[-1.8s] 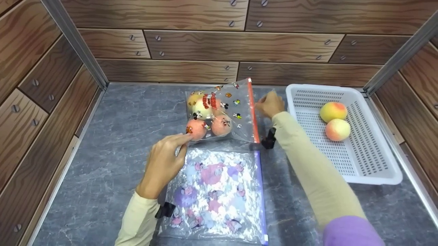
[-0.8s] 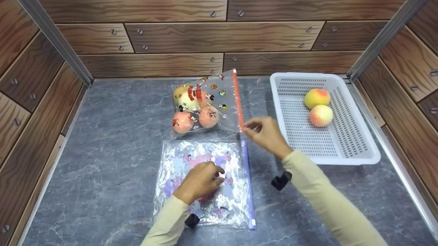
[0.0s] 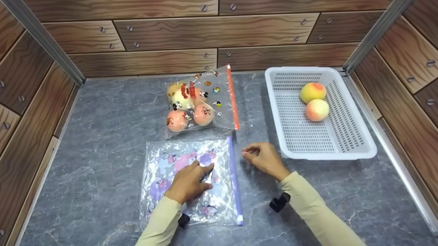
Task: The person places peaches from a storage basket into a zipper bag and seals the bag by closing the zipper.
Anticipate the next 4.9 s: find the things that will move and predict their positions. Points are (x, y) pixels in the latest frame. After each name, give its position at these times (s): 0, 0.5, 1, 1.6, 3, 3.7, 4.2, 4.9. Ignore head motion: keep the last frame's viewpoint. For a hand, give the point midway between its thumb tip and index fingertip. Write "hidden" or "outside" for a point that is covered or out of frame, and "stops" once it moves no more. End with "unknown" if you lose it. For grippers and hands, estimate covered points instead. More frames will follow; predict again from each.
clear cartoon-print bag with purple zipper: (192, 181) (190, 182) (189, 183) (187, 181) (186, 179) (198, 173) stops
left hand: (220, 177) (229, 172) (239, 177) (233, 173) (228, 168) (210, 163) (182, 164) (201, 167)
right hand: (248, 155) (245, 161) (251, 158) (248, 160) (233, 165) (242, 158) (256, 155) (251, 160)

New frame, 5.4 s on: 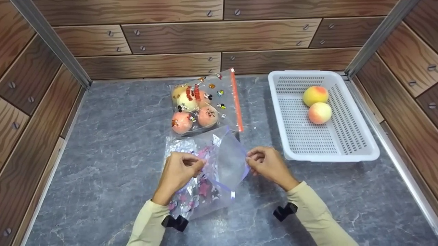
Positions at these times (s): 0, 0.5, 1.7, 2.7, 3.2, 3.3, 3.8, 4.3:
pale yellow and pink peach: (320, 113) (320, 113) (320, 113) (320, 113) (318, 113) (318, 113) (311, 97) (279, 112)
left hand: (212, 165) (199, 164) (215, 162) (214, 162) (214, 161) (214, 162) (218, 163) (221, 163)
right hand: (251, 161) (262, 160) (278, 132) (322, 111) (320, 116) (320, 117) (315, 101) (286, 116)

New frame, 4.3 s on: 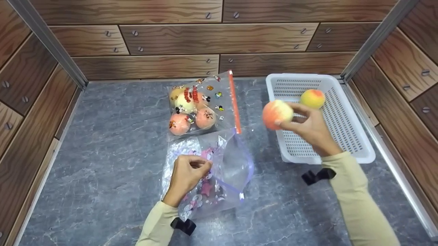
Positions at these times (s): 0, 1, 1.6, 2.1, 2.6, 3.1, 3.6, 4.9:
clear cartoon-print bag with purple zipper: (209, 174) (207, 174) (198, 172) stops
pale yellow and pink peach: (277, 115) (233, 159) (220, 167) stops
deep yellow peach with red blush: (313, 100) (313, 100) (313, 100) (313, 100) (313, 100) (311, 99) (310, 103) (296, 102)
right hand: (284, 118) (253, 152) (268, 136) (305, 103) (318, 89) (314, 105) (315, 107) (301, 104)

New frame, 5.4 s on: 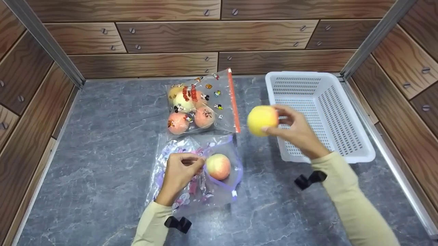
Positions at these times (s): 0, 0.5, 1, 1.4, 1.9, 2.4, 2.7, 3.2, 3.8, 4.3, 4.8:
clear cartoon-print bag with purple zipper: (197, 173) (197, 172) (197, 172) (197, 172) (196, 172) (196, 172) (196, 173) (206, 172) (215, 163) (218, 155) (223, 154)
pale yellow and pink peach: (218, 167) (218, 167) hidden hidden hidden hidden hidden (222, 164) (220, 163) (216, 155) (214, 155)
deep yellow peach with red blush: (263, 120) (238, 151) (225, 164) (223, 170) (224, 171) (224, 171) (224, 171) (214, 172) (214, 170) (217, 177) (224, 182)
left hand: (211, 162) (212, 160) (213, 161) (213, 161) (212, 161) (212, 162) (212, 162) (206, 159) (198, 152) (192, 146) (201, 141)
right hand: (271, 123) (246, 152) (239, 161) (240, 160) (252, 164) (249, 167) (248, 169) (249, 164) (254, 147) (263, 127) (259, 146)

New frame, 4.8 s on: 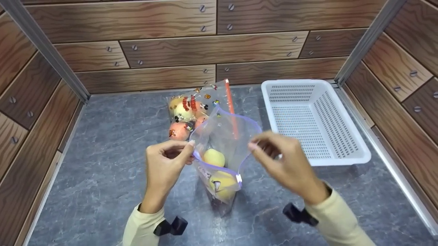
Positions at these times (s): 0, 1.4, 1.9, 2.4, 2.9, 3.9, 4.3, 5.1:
clear cartoon-print bag with purple zipper: (222, 159) (223, 152) (228, 150) (223, 149) (220, 158) stops
pale yellow and pink peach: (214, 160) (218, 170) (221, 168) (213, 169) (207, 175) (208, 175) hidden hidden
deep yellow peach with red blush: (223, 185) (242, 178) (246, 176) (243, 169) (237, 171) (237, 172) (240, 172) (241, 171)
left hand: (201, 147) (171, 129) (184, 125) (184, 133) (174, 145) (201, 132) (271, 135) (269, 133)
right hand: (255, 150) (257, 148) (267, 139) (276, 134) (277, 128) (279, 132) (279, 131) (275, 131)

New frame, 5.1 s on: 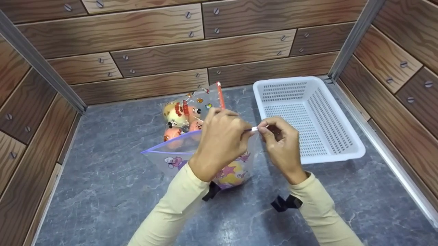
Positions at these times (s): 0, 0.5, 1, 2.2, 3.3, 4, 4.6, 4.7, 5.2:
clear cartoon-print bag with purple zipper: (209, 159) (208, 159) (211, 160) (209, 161) (206, 163) (202, 165) (198, 162) (196, 162) (159, 172)
pale yellow and pink peach: hidden hidden (203, 179) (196, 180) (195, 181) (191, 180) (183, 173) (182, 173) hidden
deep yellow peach with red blush: (231, 174) (231, 174) (230, 175) (227, 174) (226, 175) (222, 179) (208, 192) (205, 196) hidden
left hand: (258, 134) (257, 134) (240, 136) (180, 144) (164, 143) (155, 145) (184, 176) (184, 173) (160, 170)
right hand: (263, 131) (264, 131) (265, 130) (269, 128) (247, 119) (209, 144) (199, 138) (195, 138) (158, 146)

